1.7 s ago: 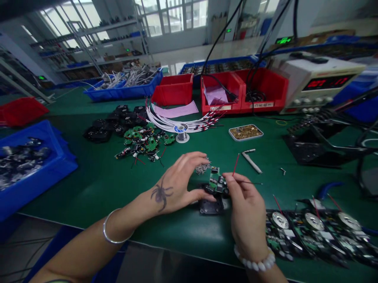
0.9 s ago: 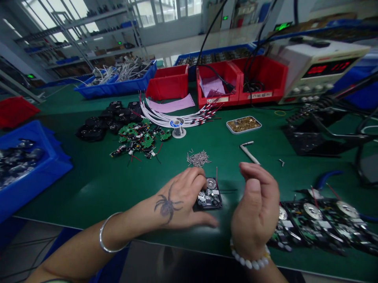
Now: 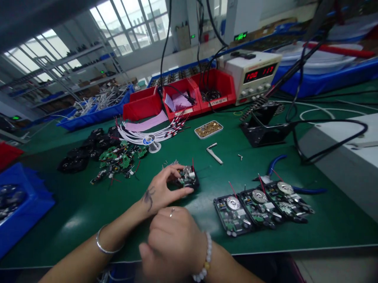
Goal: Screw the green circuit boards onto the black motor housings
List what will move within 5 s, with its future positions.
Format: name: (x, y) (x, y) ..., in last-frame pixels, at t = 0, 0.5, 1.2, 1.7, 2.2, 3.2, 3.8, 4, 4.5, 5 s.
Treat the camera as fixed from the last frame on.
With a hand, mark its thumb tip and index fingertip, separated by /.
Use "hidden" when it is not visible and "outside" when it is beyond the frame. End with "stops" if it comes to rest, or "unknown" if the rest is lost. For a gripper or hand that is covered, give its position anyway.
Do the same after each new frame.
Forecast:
green circuit board with red wire: (187, 175) (237, 164) (245, 167) (244, 164) stops
black motor housing: (187, 182) (237, 170) (245, 173) (243, 171) stops
green circuit board with red wire: hidden hidden hidden hidden (121, 165) (172, 176) (176, 184) (175, 183) (181, 177) (180, 179)
left hand: (190, 186)/(179, 177) (241, 181)/(234, 165) (238, 183)/(236, 168) (183, 146)/(180, 138) (123, 160)/(117, 151) (169, 184)/(170, 171) (175, 194)/(172, 186) (174, 194)/(173, 188) (165, 176)/(162, 166) (166, 173)/(166, 177)
right hand: (141, 248)/(153, 251) (137, 249)/(151, 244) (137, 248)/(151, 243) (149, 219)/(157, 235) (156, 196)/(164, 211) (172, 178)/(176, 168) (181, 172)/(175, 174) (181, 169)/(180, 174) (189, 166)/(186, 170) (187, 166)/(184, 172)

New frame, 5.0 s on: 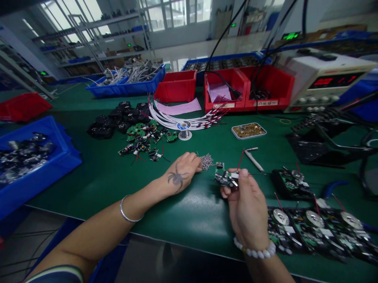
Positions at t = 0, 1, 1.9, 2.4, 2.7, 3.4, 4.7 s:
green circuit board with red wire: (227, 178) (221, 182) (235, 181) (235, 181) (226, 181) (221, 187) (221, 186)
left hand: (199, 165)/(198, 169) (206, 162)/(207, 162) (209, 170)/(209, 167) (215, 175)/(213, 174) (215, 163)/(216, 164) (222, 179)/(220, 179) (221, 181)/(220, 181)
right hand: (244, 166)/(231, 171) (233, 167)/(221, 175) (253, 167)/(238, 173) (256, 166)/(239, 172) (240, 166)/(227, 174) (233, 169)/(221, 177) (232, 169)/(221, 177)

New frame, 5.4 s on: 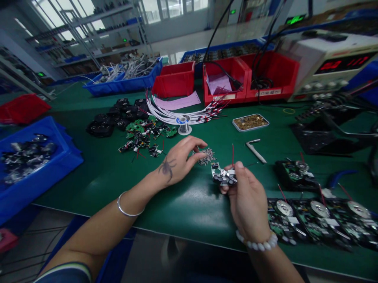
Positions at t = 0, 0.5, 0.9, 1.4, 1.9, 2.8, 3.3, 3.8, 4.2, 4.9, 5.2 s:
left hand: (206, 156)/(207, 150) (194, 154)/(195, 157) (224, 190)/(227, 188) (220, 176)/(224, 174) (218, 183)/(227, 184) (182, 148)/(184, 146) (197, 149)/(197, 150) (213, 172)/(213, 172) (217, 175)/(215, 174) (122, 128)/(121, 120) (129, 133)/(122, 127)

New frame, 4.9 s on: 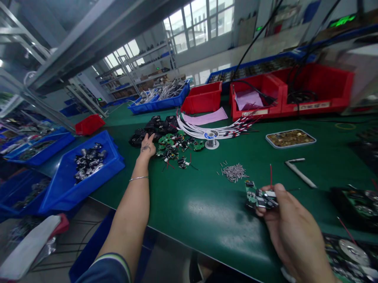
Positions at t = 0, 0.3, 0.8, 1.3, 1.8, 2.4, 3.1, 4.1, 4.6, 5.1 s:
green circuit board with red wire: (261, 198) (261, 198) (270, 196) (257, 199) (253, 212) (254, 217) (253, 220) (247, 194) (319, 201) (320, 200)
black motor housing: hidden (156, 141) (226, 190) (251, 219) (252, 222) (250, 226) (249, 228) (241, 201) (319, 208) (319, 207)
left hand: (156, 141)/(155, 134) (161, 145)/(155, 140) (241, 202)/(223, 184) (255, 207)/(254, 192) (248, 220)/(245, 207) (254, 227)/(248, 212) (250, 229)/(246, 214) (253, 215)/(244, 198) (329, 221)/(314, 199) unknown
right hand: (274, 181)/(262, 188) (272, 180)/(262, 188) (287, 180)/(274, 189) (282, 185)/(262, 188) (275, 186)/(275, 183) (281, 187)/(278, 184) (290, 188)/(280, 187) (273, 216)/(266, 213) (259, 232)/(254, 230) (258, 229)/(254, 231)

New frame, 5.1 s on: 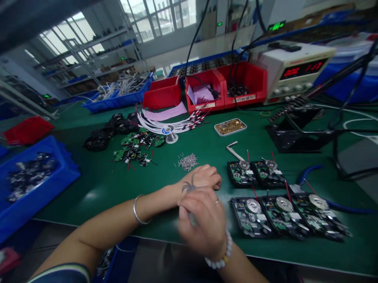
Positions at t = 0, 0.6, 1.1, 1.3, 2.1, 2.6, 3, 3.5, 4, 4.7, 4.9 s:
green circuit board with red wire: hidden (151, 139) (188, 161) (188, 171) (190, 179) (192, 176) (194, 173) (188, 180) (193, 177) stops
right hand: (183, 205)/(177, 208) (186, 190)/(181, 191) (192, 173)/(191, 166) (197, 172)/(194, 167) (191, 173)/(190, 175) (200, 169)/(197, 173) (199, 168)/(197, 170) (195, 170)/(192, 174) stops

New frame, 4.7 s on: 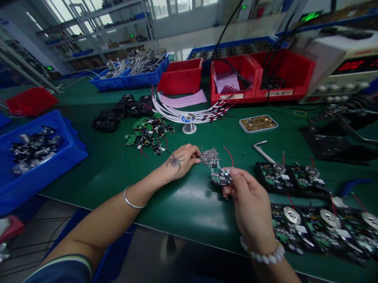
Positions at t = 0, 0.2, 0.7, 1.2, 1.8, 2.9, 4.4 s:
green circuit board with red wire: (221, 175) (220, 176) (221, 179) (223, 176) (224, 177) (225, 171) (233, 174)
left hand: (197, 159)/(197, 158) (199, 156)/(199, 158) (220, 174)/(223, 176) (198, 149)/(198, 147) (213, 163)/(217, 164) (195, 149)/(196, 146) (224, 183)/(230, 182)

